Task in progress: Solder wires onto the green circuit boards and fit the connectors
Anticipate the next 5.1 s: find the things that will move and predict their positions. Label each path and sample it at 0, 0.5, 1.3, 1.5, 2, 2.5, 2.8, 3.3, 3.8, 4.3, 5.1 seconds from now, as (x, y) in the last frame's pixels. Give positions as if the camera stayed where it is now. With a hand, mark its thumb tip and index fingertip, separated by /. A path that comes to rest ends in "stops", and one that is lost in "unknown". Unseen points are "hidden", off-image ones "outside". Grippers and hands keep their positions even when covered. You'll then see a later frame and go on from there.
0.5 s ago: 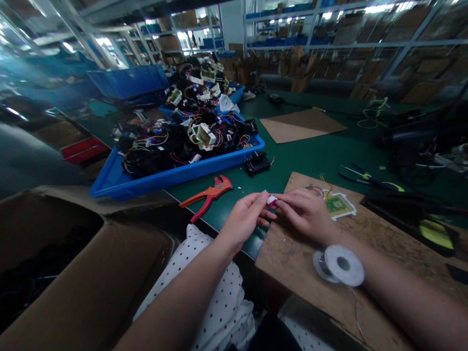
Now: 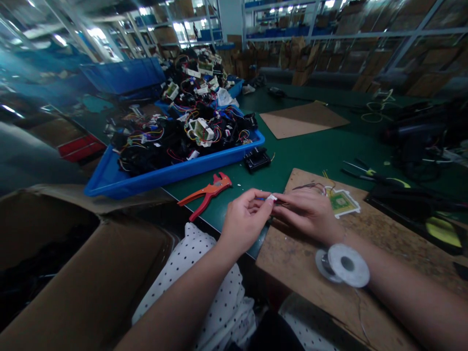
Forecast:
white and pink wired connector: (271, 199) (274, 200) (275, 201) (277, 201) (278, 202) (276, 202) (279, 203) (276, 206) (279, 204) (277, 209) (277, 211)
left hand: (276, 201)/(273, 201) (279, 204)/(277, 202) (270, 199)/(277, 198) (277, 201)/(277, 200) (280, 204)/(278, 202) (275, 203)/(277, 201) (280, 203)/(277, 202) (279, 209)/(277, 204) (277, 204)/(278, 201) (280, 210)/(275, 208) (281, 212)/(276, 211)
right hand: (278, 211)/(272, 199) (281, 208)/(274, 201) (282, 206)/(276, 201) (281, 206)/(277, 202) (283, 208)/(276, 203) (284, 208)/(276, 202) (285, 209)/(277, 202) (287, 209)/(277, 204) (290, 207)/(279, 203) (288, 210)/(277, 206) (289, 214)/(276, 208)

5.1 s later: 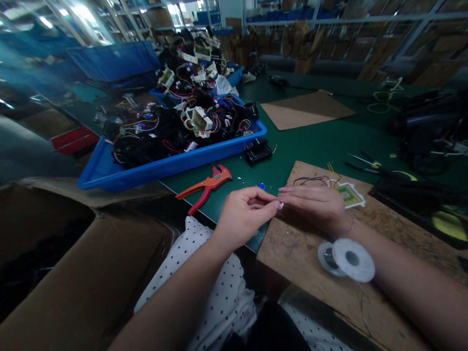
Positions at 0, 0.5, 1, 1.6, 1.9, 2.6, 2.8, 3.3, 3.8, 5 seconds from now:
white and pink wired connector: (280, 205) (278, 203) (277, 204) (280, 202) (277, 207) (280, 202) (280, 201) (280, 200) (282, 194) (284, 174)
left hand: (285, 206)/(279, 205) (278, 203)/(277, 200) (280, 205)/(273, 200) (276, 200)/(277, 205) (274, 206)/(271, 219) (273, 202)/(277, 219) (279, 203)/(278, 217) (275, 201)/(274, 214) (275, 192)/(276, 207) (247, 183)/(239, 202)
right hand: (292, 207)/(280, 202) (292, 207)/(281, 201) (291, 209)/(279, 202) (293, 204)/(281, 199) (291, 208)/(278, 202) (292, 203)/(281, 198) (291, 203)/(280, 198) (290, 204)/(279, 198) (287, 200)/(279, 196) (294, 182)/(287, 173)

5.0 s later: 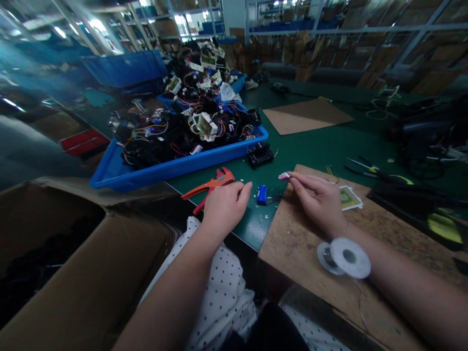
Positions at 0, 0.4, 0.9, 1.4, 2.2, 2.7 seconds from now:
small blue battery pack: (262, 195) (262, 195) (262, 195) (259, 194) (255, 187) (272, 159)
white and pink wired connector: (284, 176) (267, 181) (267, 181) (267, 181) (267, 181) hidden
left hand: (249, 185)/(242, 202) (245, 189)/(247, 193) (243, 185)/(233, 204) (262, 203)/(259, 190) (262, 185)/(267, 185) (283, 160)/(279, 155)
right hand: (293, 183)/(287, 176) (302, 168)/(296, 156) (302, 205)/(309, 209) (292, 199)/(287, 198) (303, 207)/(304, 209) (299, 219)/(299, 224)

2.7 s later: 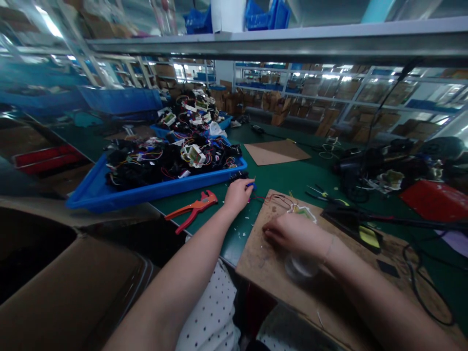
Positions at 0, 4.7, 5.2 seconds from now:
right hand: (269, 233)/(270, 238) outside (305, 232)/(302, 222)

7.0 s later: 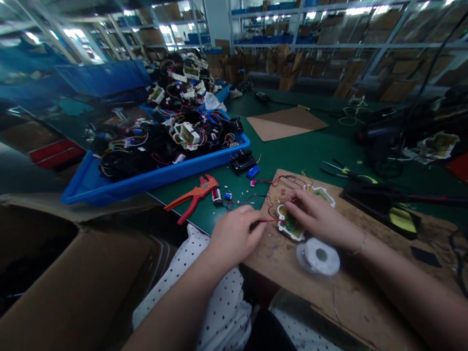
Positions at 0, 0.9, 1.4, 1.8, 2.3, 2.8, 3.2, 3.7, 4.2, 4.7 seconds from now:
left hand: (265, 223)/(269, 224) (275, 209)/(275, 212) (249, 185)/(246, 187) (272, 206)/(273, 203) (275, 199)/(272, 208) (273, 198)/(272, 201) (273, 200)/(277, 200) (274, 207)/(280, 199) stops
right hand: (286, 205)/(287, 209) (283, 207)/(279, 212) (280, 205)/(281, 210) (280, 205)/(279, 209) (277, 209)/(275, 209) (277, 207)/(276, 209) (280, 204)/(278, 206) stops

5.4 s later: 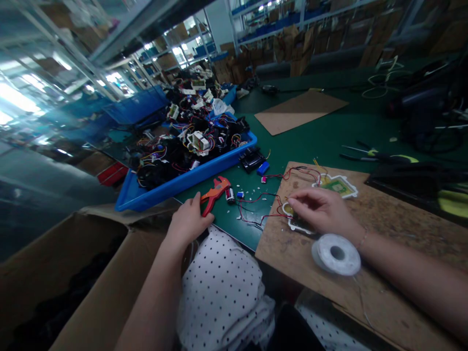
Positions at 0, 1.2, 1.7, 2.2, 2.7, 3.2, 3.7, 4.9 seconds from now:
orange and red wire stripper: (214, 194) (264, 226) (264, 227) (266, 230) (241, 223) (212, 217) (204, 200) (191, 205)
left hand: (211, 213)/(202, 196) (262, 249)/(281, 245) (267, 248)/(279, 247) (278, 254)/(279, 253) (258, 267)/(267, 233) (233, 238)/(232, 219) (211, 205)/(204, 196) (230, 205)/(232, 209)
right hand: (290, 204)/(290, 204) (292, 208)/(287, 204) (293, 209)/(286, 205) (291, 209)/(285, 206) (289, 202)/(292, 205) (295, 196)/(292, 199) (294, 225)/(284, 184) (271, 203)/(263, 192)

